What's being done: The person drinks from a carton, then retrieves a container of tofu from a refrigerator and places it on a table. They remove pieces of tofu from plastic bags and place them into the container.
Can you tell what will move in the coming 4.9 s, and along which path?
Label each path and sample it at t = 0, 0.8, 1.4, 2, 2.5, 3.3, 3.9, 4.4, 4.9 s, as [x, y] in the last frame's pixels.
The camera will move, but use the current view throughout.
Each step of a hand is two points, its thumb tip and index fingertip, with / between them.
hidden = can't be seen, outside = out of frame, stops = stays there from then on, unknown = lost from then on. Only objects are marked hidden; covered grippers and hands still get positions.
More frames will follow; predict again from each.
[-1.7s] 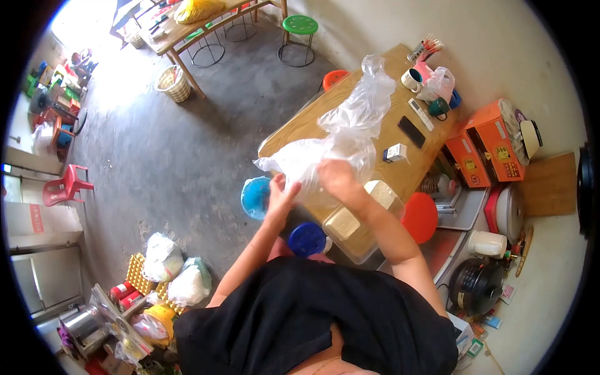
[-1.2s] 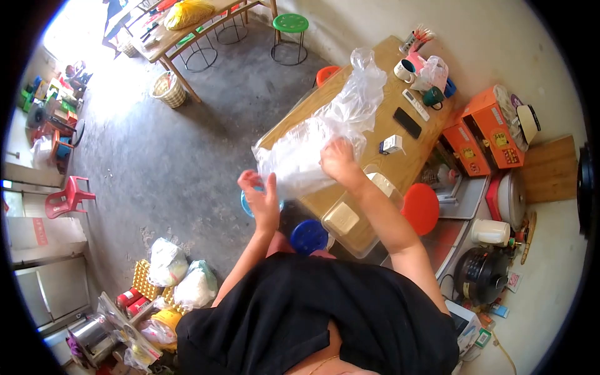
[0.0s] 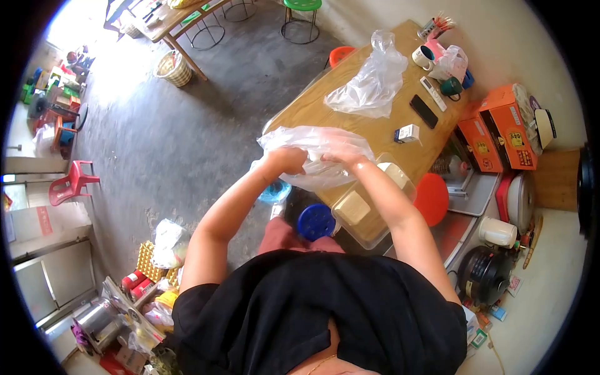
translucent plastic bag: [315, 155] [318, 147] [325, 147] [320, 145] [319, 152] [320, 163] [324, 156] [332, 152] [325, 120]
large white tofu block: [320, 154] [320, 150] [336, 154] [319, 151] [316, 153] [321, 164] [329, 177] [325, 185] [347, 185]
left hand: [296, 173]/[301, 163] [310, 147]/[314, 125] [328, 159]/[332, 142] [326, 135]/[330, 122] unknown
right hand: [322, 151]/[319, 137] [323, 149]/[317, 134] [345, 150]/[341, 137] [332, 150]/[331, 145] [324, 167]/[324, 161] [348, 152]/[337, 147] [343, 148]/[329, 140] [337, 156]/[319, 157] [364, 149]/[336, 145]

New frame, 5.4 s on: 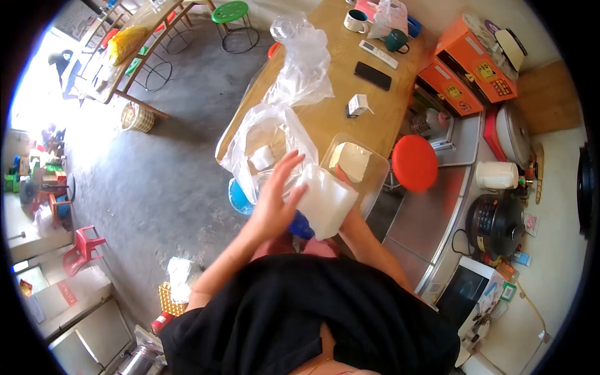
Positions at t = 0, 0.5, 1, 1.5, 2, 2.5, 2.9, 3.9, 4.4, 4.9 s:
translucent plastic bag: [267, 148] [267, 148] [267, 148] [267, 148] [267, 148] [267, 148] [267, 148] [275, 158] [278, 159] [273, 139]
large white tofu block: [324, 200] [335, 213] [342, 217] [355, 232] [361, 205] [359, 204] [353, 205] hidden hidden [353, 202]
small white tofu piece: [262, 157] [262, 157] [262, 157] [262, 157] [262, 157] [262, 157] [262, 157] hidden hidden [281, 158]
left hand: [305, 183]/[301, 154] [320, 214]/[328, 202] [317, 195]/[355, 195] [342, 222]/[350, 225] [345, 202]/[356, 201] [349, 201]/[363, 202] [338, 200]/[361, 204] [254, 187]/[262, 186] [267, 175]/[270, 170] [252, 157]/[259, 151]
right hand: [340, 165]/[313, 169] [374, 186]/[346, 183] [385, 197]/[366, 192] [370, 217]/[358, 218] [364, 194]/[360, 193] [358, 192]/[365, 200] [355, 189]/[369, 201] [262, 162]/[256, 157] [270, 166]/[267, 162] [283, 157]/[283, 151]

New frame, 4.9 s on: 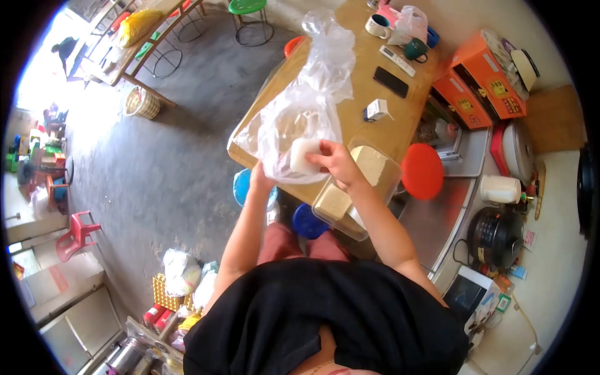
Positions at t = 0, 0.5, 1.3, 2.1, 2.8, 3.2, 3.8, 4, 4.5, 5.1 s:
large white tofu block: [359, 216] [359, 216] [359, 216] [359, 216] [359, 216] [368, 206] [367, 206] [365, 207] [364, 207] [370, 208]
small white tofu piece: [306, 156] [363, 207] [362, 232] [367, 217] [366, 217] [366, 220] [366, 220] [363, 221] [363, 221] hidden
left hand: [267, 152]/[274, 147] [329, 212]/[329, 200] [359, 230]/[356, 224] [361, 209]/[357, 200] [359, 207]/[357, 198] [361, 213]/[364, 198] [360, 216]/[366, 197] [359, 216]/[364, 198] [354, 219]/[356, 204] [350, 222]/[354, 223]
right hand: [307, 156]/[306, 149] [363, 205]/[362, 200] [364, 228]/[363, 226] [374, 213]/[377, 212] [373, 213]/[381, 208] [371, 204]/[375, 203] [372, 204]/[373, 202] [375, 209]/[374, 205] [370, 211]/[374, 206] [375, 218]/[375, 205]

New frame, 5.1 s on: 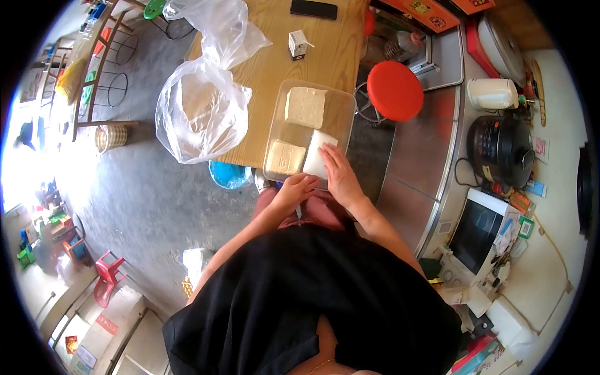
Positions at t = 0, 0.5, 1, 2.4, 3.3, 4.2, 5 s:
left hand: [308, 175]/[315, 174] [309, 169]/[318, 173] [314, 165]/[323, 176] [318, 158]/[310, 144] [214, 175]/[196, 167] [208, 125]/[199, 110] [266, 146]/[262, 135]
right hand: [329, 164]/[323, 149] [325, 170]/[324, 154] [328, 164]/[338, 152] [330, 153]/[333, 150] [322, 144]/[322, 139] [227, 157]/[221, 130] [333, 167]/[331, 167]

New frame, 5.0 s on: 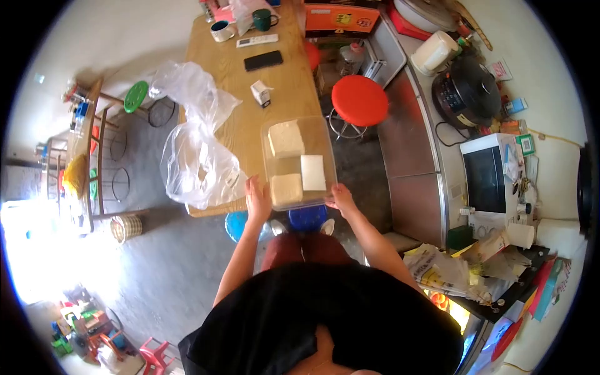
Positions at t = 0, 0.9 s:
large white tofu block: [313, 172] [317, 199]
clear plastic container with tofu: [298, 163] [308, 187]
left hand: [265, 182]/[259, 175] [280, 180]/[281, 188]
right hand: [331, 183]/[330, 185] [334, 220]/[334, 215]

